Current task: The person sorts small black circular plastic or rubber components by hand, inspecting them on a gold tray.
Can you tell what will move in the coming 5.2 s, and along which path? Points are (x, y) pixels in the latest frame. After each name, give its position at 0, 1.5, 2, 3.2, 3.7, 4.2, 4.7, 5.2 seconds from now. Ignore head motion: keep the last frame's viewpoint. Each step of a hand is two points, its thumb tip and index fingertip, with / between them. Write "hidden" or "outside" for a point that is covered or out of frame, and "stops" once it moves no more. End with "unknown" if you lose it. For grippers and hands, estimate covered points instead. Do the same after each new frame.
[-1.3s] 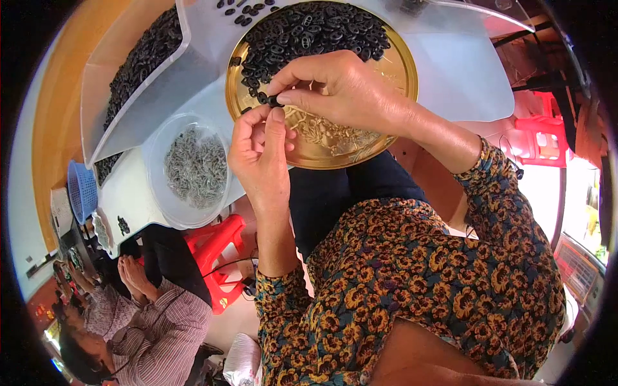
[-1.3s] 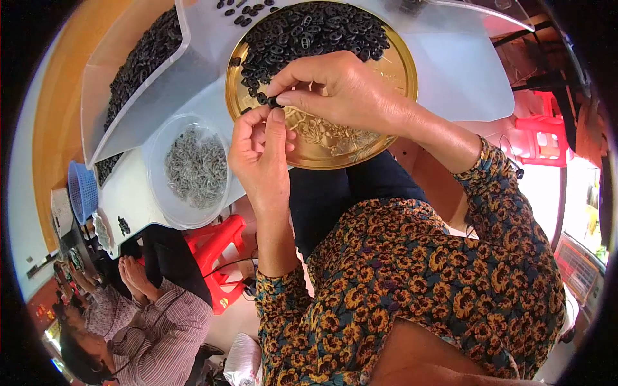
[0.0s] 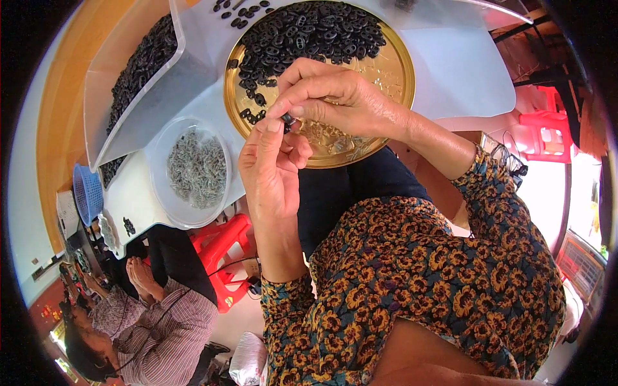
black oval plastic shell: (288, 119) (290, 102) (289, 97) (285, 103) (284, 108) (283, 114) stops
small black plastic insert: (287, 127) (281, 117) (281, 123) (283, 119) (284, 119) (284, 121) (281, 128) (282, 127)
left hand: (268, 117)/(284, 111) (278, 125)/(270, 113) (281, 129)/(272, 117) (282, 126)/(279, 116) (281, 125)/(278, 118) (281, 126)/(281, 118) (267, 137)/(278, 132) (279, 131)/(281, 133)
right hand: (295, 112)/(277, 110) (301, 95)/(287, 96) (303, 87)/(291, 89) (300, 101)/(295, 95) (298, 108)/(288, 99) (297, 114)/(286, 105) stops

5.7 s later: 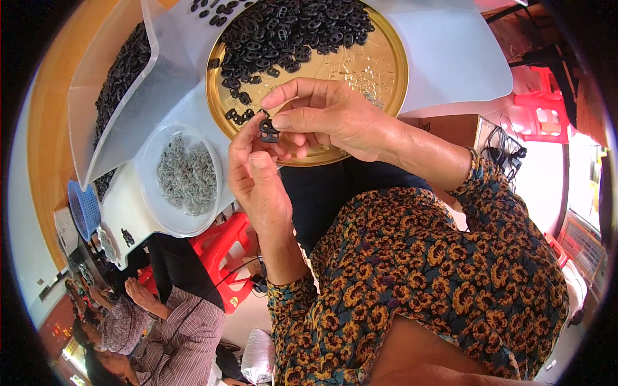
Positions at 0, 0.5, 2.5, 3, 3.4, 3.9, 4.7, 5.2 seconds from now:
black oval plastic shell: (268, 127) (266, 148) hidden hidden hidden hidden hidden hidden
small black plastic insert: (270, 138) (265, 154) hidden hidden hidden hidden hidden hidden
small black plastic insert: hidden (277, 95) hidden (282, 127) (269, 141) (268, 151) (266, 165) (269, 163)
left hand: (253, 152)/(259, 123) (268, 160)/(278, 143) (264, 145)/(259, 135) (284, 135)/(272, 120) (264, 149)/(262, 134) (268, 164)/(266, 151) (263, 171)/(259, 159) (265, 167)/(262, 158)
right hand: (280, 118)/(269, 109) (282, 139)/(266, 116) (289, 93)/(284, 86) (286, 119)/(281, 116) (286, 149)/(273, 135) (296, 161)/(287, 153) (343, 119)/(340, 112) (333, 121)/(335, 112)

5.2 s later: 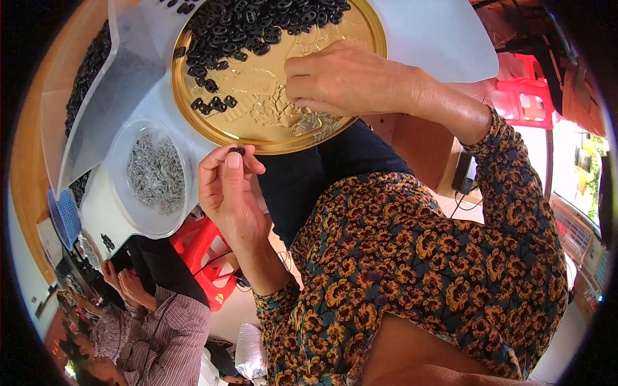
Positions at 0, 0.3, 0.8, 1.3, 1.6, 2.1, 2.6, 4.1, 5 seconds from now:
small black plastic insert: (237, 151) (236, 149) (239, 145) (239, 145) (247, 131) (260, 116) (260, 114) (257, 113) (252, 114)
left hand: (233, 156)/(230, 146) (232, 153)/(230, 145) (234, 152)/(232, 141) (235, 150)/(232, 140) (244, 135)/(241, 122) (251, 121)/(251, 106) (254, 122)/(254, 108) (258, 120)/(249, 113) (257, 121)/(247, 115)
right hand: (305, 102)/(307, 93) (307, 111)/(307, 104) (297, 89)/(301, 81) (293, 88)/(298, 78) (293, 92)/(296, 82) (281, 97)/(276, 87) (271, 98)/(267, 96) (268, 97)/(270, 90) (262, 107)/(265, 97)

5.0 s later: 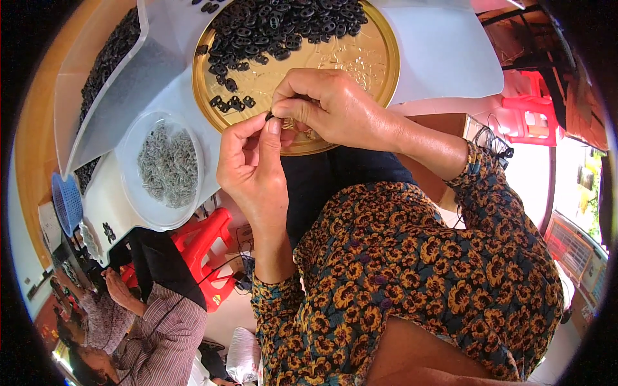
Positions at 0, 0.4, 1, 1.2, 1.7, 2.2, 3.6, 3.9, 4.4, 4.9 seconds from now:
small black plastic insert: (270, 116) (267, 110) (272, 112) (276, 112) (262, 111) (270, 113) (240, 138) (258, 133) (261, 136) (272, 128)
black oval plastic shell: (231, 85) (231, 85) (231, 85) (231, 85) (231, 85) (231, 85) (242, 83) (250, 89) (257, 96) (263, 87)
tiny metal spring: hidden hidden hidden hidden hidden hidden (247, 131) (267, 127) (269, 131) (282, 122)
left hand: (275, 123)/(265, 116) (268, 115)/(259, 108) (273, 117)/(266, 111) (277, 119)/(271, 113) (260, 118)/(254, 108) (270, 119)/(265, 114) (240, 142)/(230, 132) (258, 140)/(246, 127) (264, 141)/(252, 131) (270, 135)/(258, 123)
right hand: (281, 109)/(283, 101) (290, 94)/(285, 82) (286, 106)/(289, 95) (287, 105)/(289, 96) (282, 89)/(278, 83) (284, 108)/(284, 99) (247, 83)/(239, 81) (262, 88)/(247, 83) (272, 97)/(253, 85) (276, 89)/(252, 80)

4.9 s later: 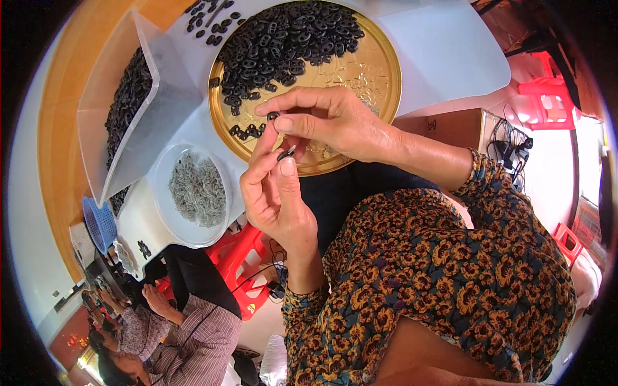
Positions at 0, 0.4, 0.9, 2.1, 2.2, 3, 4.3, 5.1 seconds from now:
small black plastic insert: (285, 155) (271, 142) (271, 139) (277, 135) (276, 134) (275, 135) (281, 132) (276, 163)
black oval plastic shell: (273, 117) (284, 115) (284, 122) (289, 120) (288, 120) (286, 121) (279, 123) (276, 154)
tiny metal spring: (293, 149) (276, 137) hidden hidden hidden hidden hidden hidden
left hand: (283, 162)/(272, 152) (268, 153)/(262, 141) (269, 147)/(265, 136) (275, 142)/(266, 134) (276, 142)/(266, 133) (272, 142)/(266, 133) (276, 141)/(276, 136) (283, 167)/(277, 136)
right hand: (284, 120)/(262, 112) (298, 109)/(287, 105) (299, 115)/(284, 111) (302, 117)/(287, 109) (302, 117)/(288, 107) (298, 120)/(287, 109) (288, 122)/(284, 114) (284, 149)/(269, 126)

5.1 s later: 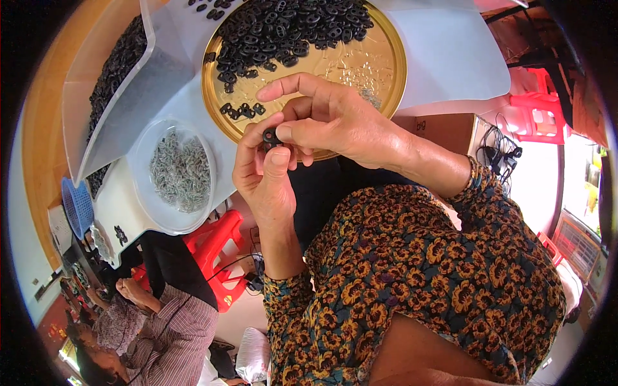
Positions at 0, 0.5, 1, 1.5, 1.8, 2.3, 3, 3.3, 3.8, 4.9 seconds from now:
small black plastic insert: (271, 146) (286, 172) (286, 176) hidden hidden hidden hidden hidden hidden hidden
black oval plastic shell: (271, 136) (282, 162) (283, 168) (306, 89) hidden hidden hidden hidden hidden hidden
black oval plastic shell: (229, 88) (229, 88) (229, 88) (229, 88) (229, 88) (229, 88) (229, 88) (234, 88) (243, 94) (262, 116)
left hand: (279, 150)/(274, 118) (311, 179)/(283, 142) (314, 182)/(283, 149) (315, 173)/(270, 123) (299, 151)/(293, 138) (290, 145)/(289, 133) (294, 141)/(295, 129) (294, 138)/(297, 129) (276, 137)/(273, 122) (256, 127)/(248, 112)
right hand: (283, 130)/(267, 106) (296, 154)/(263, 116) (295, 162)/(261, 108) (326, 87)/(305, 55) unknown

